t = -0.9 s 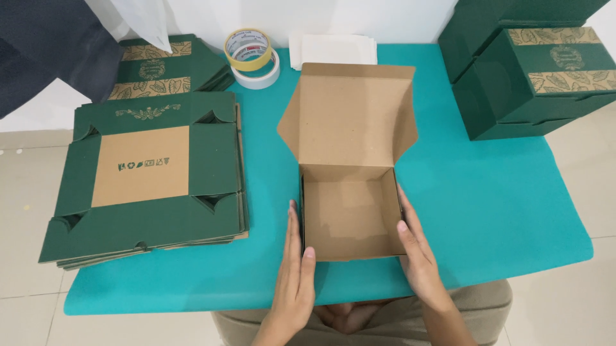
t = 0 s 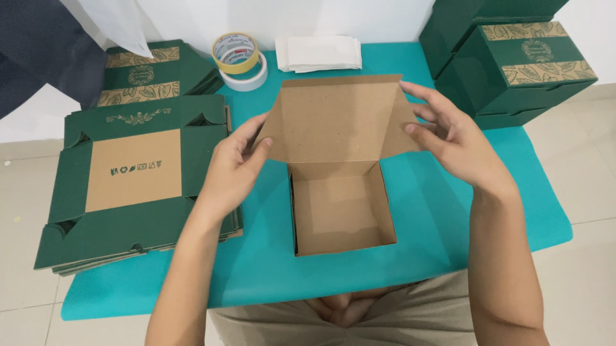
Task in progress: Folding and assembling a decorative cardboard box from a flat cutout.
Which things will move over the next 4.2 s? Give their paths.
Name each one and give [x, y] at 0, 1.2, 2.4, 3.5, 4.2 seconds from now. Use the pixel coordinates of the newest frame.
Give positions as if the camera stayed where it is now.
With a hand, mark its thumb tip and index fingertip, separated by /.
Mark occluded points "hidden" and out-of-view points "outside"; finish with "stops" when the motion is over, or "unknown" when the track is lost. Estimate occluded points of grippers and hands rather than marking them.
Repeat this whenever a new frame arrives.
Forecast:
green decorative cardboard box: [342, 183] [348, 201] [350, 201] [346, 204] [342, 199]
left hand: [272, 140]/[277, 109] [275, 188]/[288, 152] [287, 232]/[294, 203] [286, 234]/[294, 207] [300, 241]/[299, 210]
right hand: [411, 130]/[401, 83] [391, 163]/[404, 152] [416, 222]/[393, 198] [409, 230]/[389, 205] [394, 237]/[382, 212]

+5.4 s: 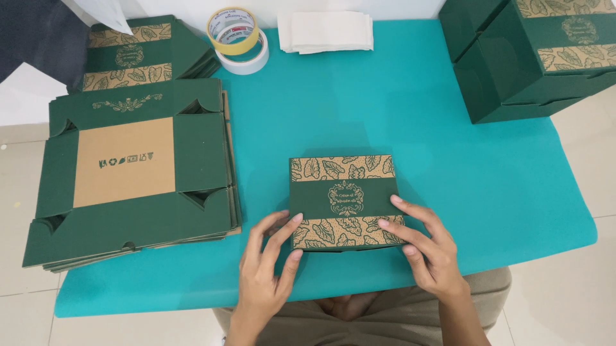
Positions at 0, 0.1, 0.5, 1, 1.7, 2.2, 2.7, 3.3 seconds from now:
left hand: [296, 249]/[298, 217] [296, 249]/[297, 217] [299, 249]/[293, 217] [300, 249]/[295, 217] [319, 201]/[321, 155] [339, 184]/[329, 143] [261, 244]/[272, 201] [290, 253]/[293, 207]
right hand: [411, 247]/[384, 223] [410, 247]/[384, 223] [408, 243]/[399, 228] [400, 241]/[400, 235] [391, 207]/[393, 160] [353, 187]/[359, 144] [428, 242]/[411, 193] [422, 255]/[408, 205]

